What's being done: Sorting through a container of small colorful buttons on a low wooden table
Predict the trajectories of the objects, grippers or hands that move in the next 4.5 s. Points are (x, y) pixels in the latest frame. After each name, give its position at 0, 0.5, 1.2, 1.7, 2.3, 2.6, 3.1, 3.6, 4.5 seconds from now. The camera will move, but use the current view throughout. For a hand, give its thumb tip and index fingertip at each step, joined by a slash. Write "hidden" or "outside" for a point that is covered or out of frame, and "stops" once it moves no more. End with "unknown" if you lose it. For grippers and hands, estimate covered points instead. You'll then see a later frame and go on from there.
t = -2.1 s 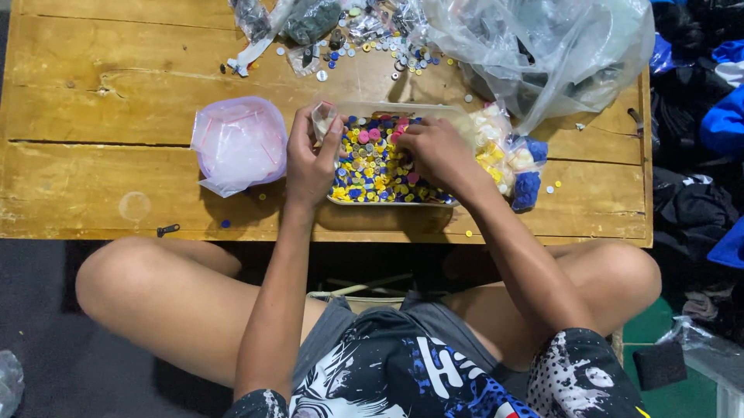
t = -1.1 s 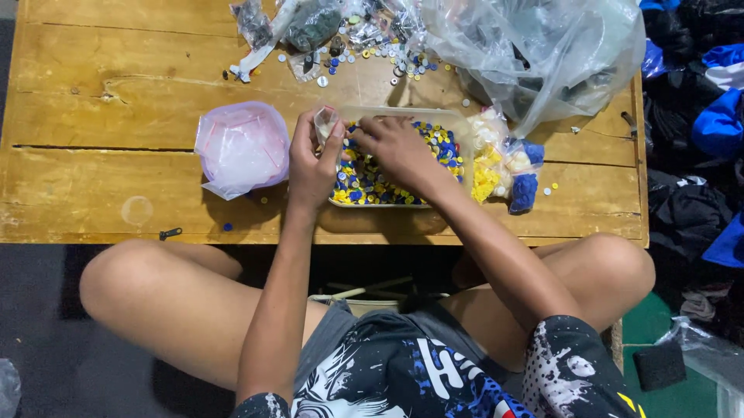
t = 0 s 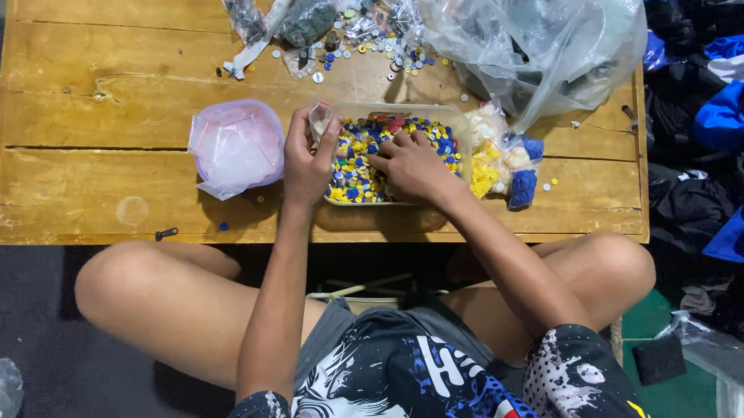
small clear bag of cream buttons: (320, 121) (321, 122) (333, 132) (340, 138) (354, 143) (353, 143) (353, 142) (353, 143) (370, 148)
left hand: (336, 122)/(331, 111) (336, 123)/(331, 112) (355, 132)/(340, 120) (361, 133)/(350, 126) (377, 139)/(361, 124) (374, 139)/(361, 126) (377, 139)/(360, 123) (378, 140)/(360, 124) (387, 152)/(371, 130)
right hand: (384, 171)/(377, 163) (398, 175)/(402, 176) (439, 156)/(425, 156) (418, 174)/(404, 163) (433, 195)/(425, 166) (415, 170)/(397, 152) (430, 153)/(416, 139) (422, 157)/(418, 146) (412, 141)/(407, 135)

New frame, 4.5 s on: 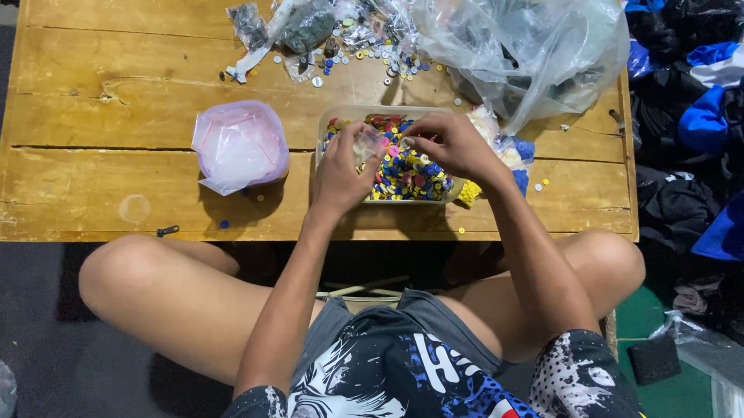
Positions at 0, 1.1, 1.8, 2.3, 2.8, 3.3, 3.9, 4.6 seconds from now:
small clear bag of cream buttons: (367, 145) (386, 155) (384, 154) (396, 145) (473, 92) (462, 112) stops
left hand: (384, 150)/(369, 129) (393, 158)/(390, 146) (385, 176)/(390, 152) (396, 174)/(393, 136) (390, 160)/(392, 153) (390, 156)/(399, 152) outside (254, 153)/(243, 130)
right hand: (408, 140)/(403, 134) (400, 148)/(392, 140) (397, 151)/(391, 138) (416, 136)/(407, 128) (483, 81)/(476, 74) (491, 105)/(468, 106) (456, 135)/(440, 135) (443, 175)/(431, 172)

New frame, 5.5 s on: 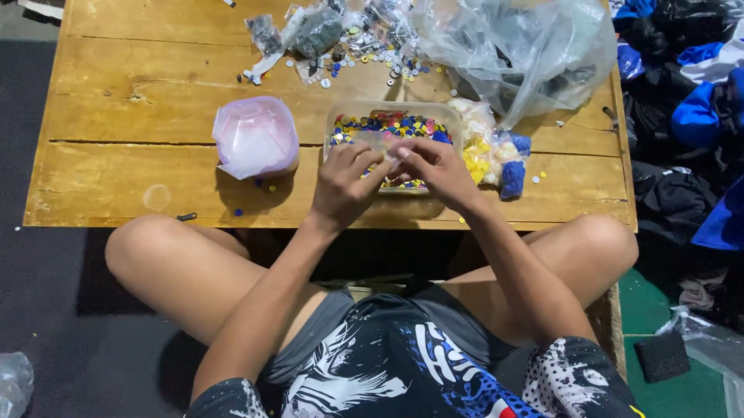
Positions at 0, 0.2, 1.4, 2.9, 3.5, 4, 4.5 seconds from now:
small clear zip bag: (381, 146) (382, 139) (361, 117) (389, 134) (377, 139) (384, 147) (383, 154)
left hand: (386, 164)/(390, 165) (386, 166)/(394, 150) (354, 141)/(354, 133) (366, 149)/(371, 133) (386, 156)/(378, 156) (380, 155)/(377, 157) (386, 172)/(385, 141)
right hand: (399, 152)/(390, 147) (408, 150)/(391, 140) (378, 143)/(366, 127) (413, 133)/(407, 129) (387, 158)/(386, 155) (392, 157)/(396, 155) (395, 153)/(392, 147)

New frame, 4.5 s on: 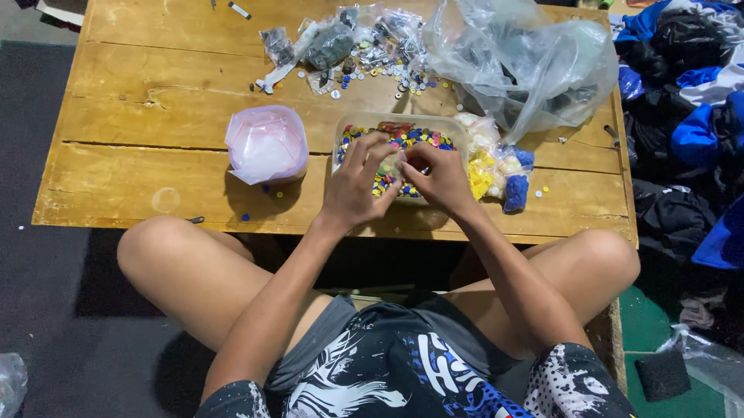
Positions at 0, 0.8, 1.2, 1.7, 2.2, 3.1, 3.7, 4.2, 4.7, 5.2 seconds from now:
small clear zip bag: (392, 164) (398, 176) (397, 176) (374, 152) (373, 157) (375, 144) (380, 150) (381, 154) stops
left hand: (394, 182)/(394, 151) (400, 193)/(409, 164) (397, 188)/(406, 159) (392, 165)/(382, 136) (394, 168)/(383, 142) (391, 152)/(383, 126) (395, 166)/(386, 130) (392, 169)/(390, 139) stops
right hand: (403, 163)/(400, 158) (406, 176)/(406, 174) (403, 176)/(400, 169) (405, 167)/(406, 139) (419, 166)/(408, 158) (402, 168)/(399, 160) (424, 153)/(417, 149) (417, 163)/(413, 156) (445, 145)/(437, 141) (491, 130)/(487, 124)

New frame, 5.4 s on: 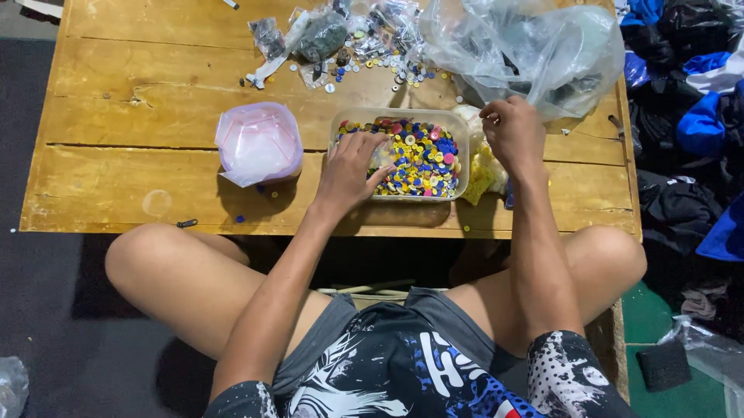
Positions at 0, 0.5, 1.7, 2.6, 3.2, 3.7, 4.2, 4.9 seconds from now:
small clear zip bag: (381, 154) (382, 155) (375, 145) (374, 145) (372, 145) (375, 140) (376, 140) (387, 153)
left hand: (390, 169)/(387, 138) (390, 170)/(388, 139) (391, 156)/(377, 123) (391, 155)/(377, 130) (392, 151)/(373, 129) (394, 147)/(371, 128) (397, 147)/(374, 128) (394, 171)/(384, 137)
right hand: (485, 123)/(483, 118) (484, 124)/(484, 117) (407, 173)/(396, 165) (434, 160)/(424, 151) (420, 190)/(413, 153) (418, 152)/(408, 131) (409, 189)/(400, 180) (408, 149)/(404, 144)

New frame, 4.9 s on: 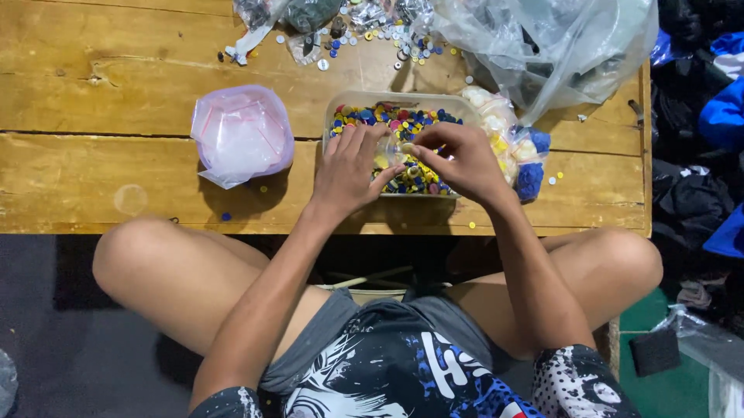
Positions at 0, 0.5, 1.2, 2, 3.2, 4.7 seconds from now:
small clear zip bag: (389, 151) (377, 147) (386, 156) (375, 144) (352, 129) (373, 142)
left hand: (396, 170)/(386, 133) (396, 156)/(383, 132) (396, 170)/(394, 136) (393, 152)/(379, 121) (371, 132)/(356, 103) (382, 155)/(376, 123)
right hand: (414, 148)/(410, 142) (408, 164)/(406, 153) (402, 153)/(397, 147) (415, 170)/(403, 167) (399, 174)/(387, 160) (421, 144)/(425, 132)

